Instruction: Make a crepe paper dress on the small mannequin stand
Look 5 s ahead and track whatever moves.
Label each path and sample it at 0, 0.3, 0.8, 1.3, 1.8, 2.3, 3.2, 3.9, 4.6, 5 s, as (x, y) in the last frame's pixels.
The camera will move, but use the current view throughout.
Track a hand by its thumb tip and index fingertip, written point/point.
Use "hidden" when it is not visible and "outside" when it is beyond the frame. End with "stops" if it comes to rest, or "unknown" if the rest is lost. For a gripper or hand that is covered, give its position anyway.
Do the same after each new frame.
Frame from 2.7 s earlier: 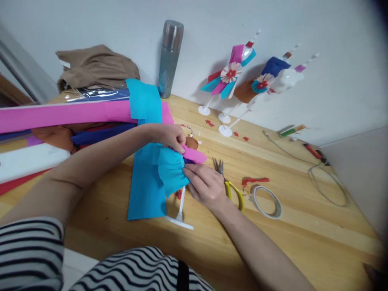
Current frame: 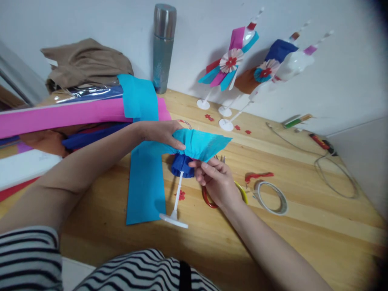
left hand: (187, 151)/(181, 148) (190, 147)/(188, 144) (190, 149)/(186, 146) (191, 149)/(193, 145) (190, 151)/(192, 148) (194, 145)/(190, 143) (192, 147)/(189, 144) (180, 156)/(179, 151) stops
right hand: (200, 163)/(196, 164) (201, 162)/(197, 164) (195, 165)/(196, 172) (192, 169)/(199, 166) (212, 153)/(213, 157) (209, 152)/(213, 158) (207, 153)/(209, 156) (196, 174)/(188, 170) (193, 178)/(186, 176) (202, 168)/(197, 163)

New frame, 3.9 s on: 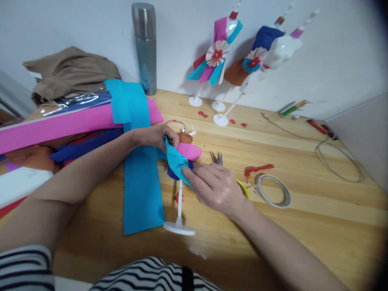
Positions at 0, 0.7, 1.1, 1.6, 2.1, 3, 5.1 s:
left hand: (174, 159)/(172, 154) (174, 160)/(173, 154) (174, 159)/(173, 152) (184, 146)/(180, 146) (184, 148)/(179, 147) (176, 155)/(181, 148) (182, 149)/(182, 146)
right hand: (190, 176)/(183, 173) (188, 181)/(180, 180) (196, 170)/(190, 165) (204, 152)/(204, 152) (189, 161)/(196, 161) (198, 155)/(203, 160) (202, 155)/(206, 157)

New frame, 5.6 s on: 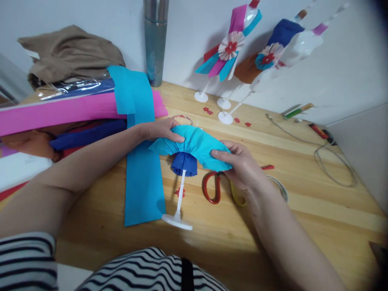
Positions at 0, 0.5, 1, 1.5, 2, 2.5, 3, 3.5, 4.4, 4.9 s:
right hand: (208, 151)/(210, 153) (213, 146)/(212, 153) (206, 152)/(206, 151) (203, 148)/(207, 153) (206, 150)/(208, 152) (213, 150)/(201, 147) (212, 151)/(201, 155) (197, 150)/(197, 130) (195, 163)/(195, 150) (196, 161)/(195, 148)

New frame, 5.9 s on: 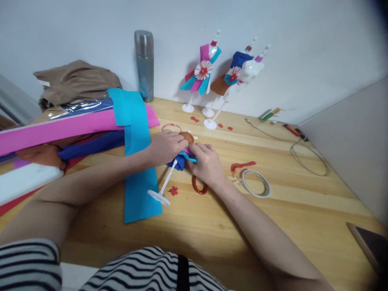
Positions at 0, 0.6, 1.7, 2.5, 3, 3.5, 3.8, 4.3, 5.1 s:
small mannequin with brown, pink and turquoise crepe dress: (179, 158) (181, 154) (209, 140) (223, 126) (198, 132) (185, 129) (181, 126) (191, 135) (194, 137)
left hand: (183, 146)/(180, 148) (181, 147)/(175, 150) (181, 142)/(185, 144) (192, 162)/(192, 158) (196, 163)/(202, 163) (191, 117)/(179, 113) (188, 115)/(179, 108) (202, 134)/(189, 122) (202, 144)/(190, 125)
right hand: (190, 155)/(186, 153) (177, 176)/(181, 179) (174, 171)/(171, 182) (187, 159)/(192, 173) (186, 159)/(185, 161) (187, 155)/(187, 154) (191, 156)/(197, 144) (206, 144)/(211, 150) (215, 141)/(215, 142)

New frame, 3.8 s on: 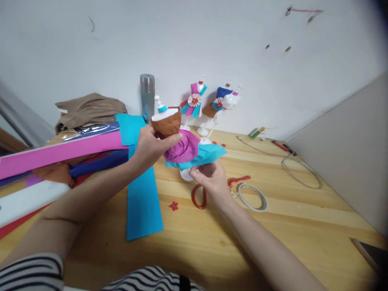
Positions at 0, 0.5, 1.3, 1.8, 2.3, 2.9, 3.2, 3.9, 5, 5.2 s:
small mannequin with brown, pink and turquoise crepe dress: (179, 145) (187, 153) (190, 155) (192, 160) (187, 157) (182, 152) (180, 154) (176, 155) (175, 152) (174, 150)
left hand: (184, 138)/(177, 132) (196, 152)/(185, 143) (196, 160)/(186, 144) unknown
right hand: (188, 170)/(193, 160) (200, 160)/(205, 165) (206, 157)/(207, 159) (209, 155)/(206, 161) (204, 152)/(204, 152) (196, 162)/(200, 173) (191, 167)/(199, 177) stops

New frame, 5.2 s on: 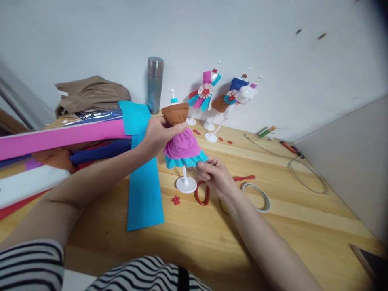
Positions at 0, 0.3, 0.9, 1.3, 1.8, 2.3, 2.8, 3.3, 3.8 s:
small mannequin with brown, pink and turquoise crepe dress: (181, 143) (180, 142) (184, 152) (182, 154) (182, 153) (188, 157) (205, 152) (212, 147) (209, 148)
left hand: (188, 126)/(183, 125) (186, 122)/(182, 126) (196, 128)/(189, 135) (197, 130)/(188, 136) (197, 130)/(191, 133) (202, 142)/(198, 133) (206, 149)/(204, 134) (200, 137)/(190, 149) (199, 137)/(197, 145)
right hand: (195, 164)/(203, 171) (188, 169)/(192, 173) (195, 164)/(194, 165) (196, 166)/(193, 167) (196, 172)/(193, 166) (209, 151)/(208, 141) (215, 136)/(210, 130) (229, 129)/(222, 126) (224, 133)/(218, 128)

